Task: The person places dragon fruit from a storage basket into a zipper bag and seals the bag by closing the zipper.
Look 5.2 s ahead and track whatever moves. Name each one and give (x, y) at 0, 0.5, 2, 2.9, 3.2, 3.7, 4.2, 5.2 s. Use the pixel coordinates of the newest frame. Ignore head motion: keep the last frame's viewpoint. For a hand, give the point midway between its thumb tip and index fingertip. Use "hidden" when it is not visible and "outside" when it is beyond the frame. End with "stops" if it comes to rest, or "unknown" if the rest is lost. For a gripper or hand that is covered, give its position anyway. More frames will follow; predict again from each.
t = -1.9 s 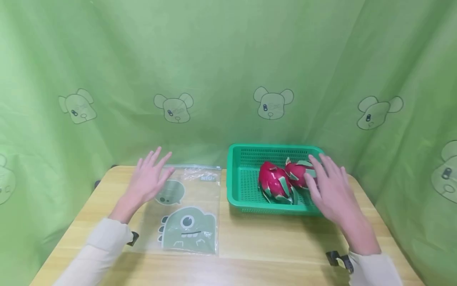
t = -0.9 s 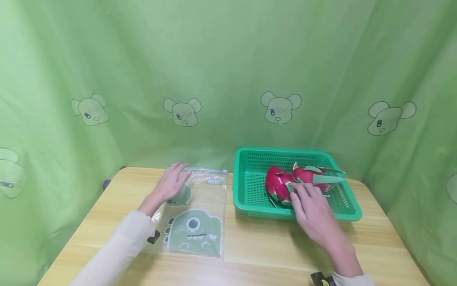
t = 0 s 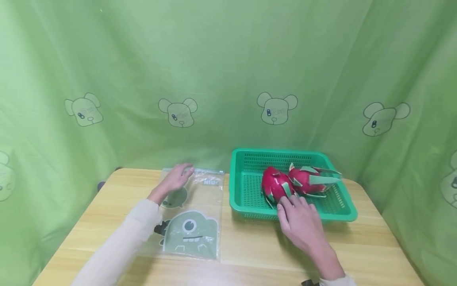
clear zipper bag with green monster print: (188, 213) (188, 213) (187, 218) (186, 219) (183, 220) (175, 216) (171, 215) (169, 197)

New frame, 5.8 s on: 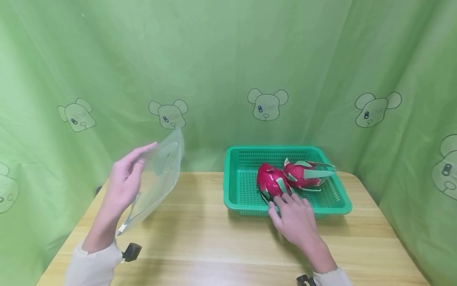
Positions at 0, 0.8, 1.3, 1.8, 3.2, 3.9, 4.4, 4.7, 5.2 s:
clear zipper bag with green monster print: (154, 180) (137, 177) (158, 191) (161, 195) (167, 192) (164, 194) stops
left hand: (163, 149) (127, 149) (166, 164) (187, 170) (185, 162) (180, 166) stops

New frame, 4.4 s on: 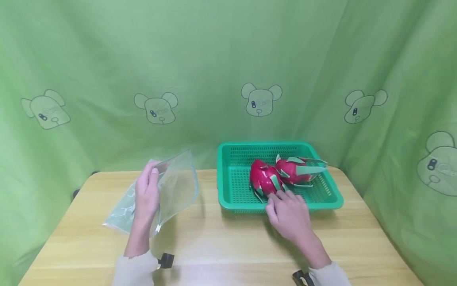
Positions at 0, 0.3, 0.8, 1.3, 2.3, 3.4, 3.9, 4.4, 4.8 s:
clear zipper bag with green monster print: (154, 195) (154, 197) (153, 197) (159, 197) (192, 204) (182, 199) (169, 199) (159, 201) (163, 196)
left hand: (173, 165) (175, 165) (174, 165) (180, 166) (218, 180) (176, 172) (169, 168) (152, 168) (160, 165)
right hand: (280, 199) (281, 203) (278, 199) (253, 185) (238, 175) (222, 179) (201, 211) (203, 215) (208, 200)

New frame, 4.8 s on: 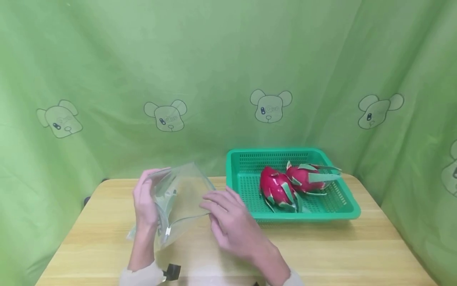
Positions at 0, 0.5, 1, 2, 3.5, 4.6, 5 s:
clear zipper bag with green monster print: (172, 204) (174, 202) (167, 193) stops
left hand: (169, 172) (167, 171) (155, 170) (162, 169) stops
right hand: (217, 209) (252, 183) (282, 172) (301, 170) (318, 170) (317, 168) (318, 172)

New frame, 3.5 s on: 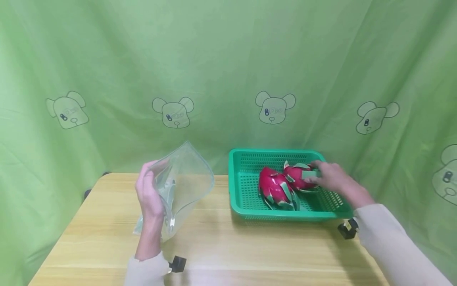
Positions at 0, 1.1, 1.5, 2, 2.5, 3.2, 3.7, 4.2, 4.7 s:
pink dragon fruit: (303, 177) (299, 176) (300, 178) (299, 177) (300, 178) (300, 178) (301, 176) (307, 170) (316, 166)
right hand: (317, 171) (316, 169) (316, 173) (313, 172) (316, 175) (318, 175) (320, 173) (329, 170) (336, 168)

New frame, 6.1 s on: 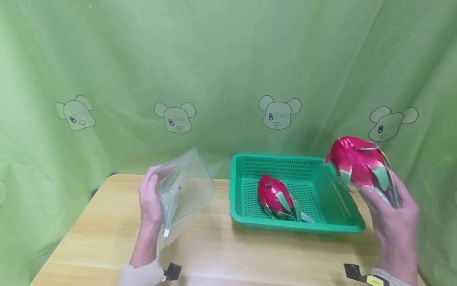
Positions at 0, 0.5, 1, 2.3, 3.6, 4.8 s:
pink dragon fruit: (358, 163) (358, 164) (362, 163) (341, 171) (346, 178) (319, 178)
right hand: (385, 179) (385, 178) (389, 180) (382, 192) (388, 195) (362, 192)

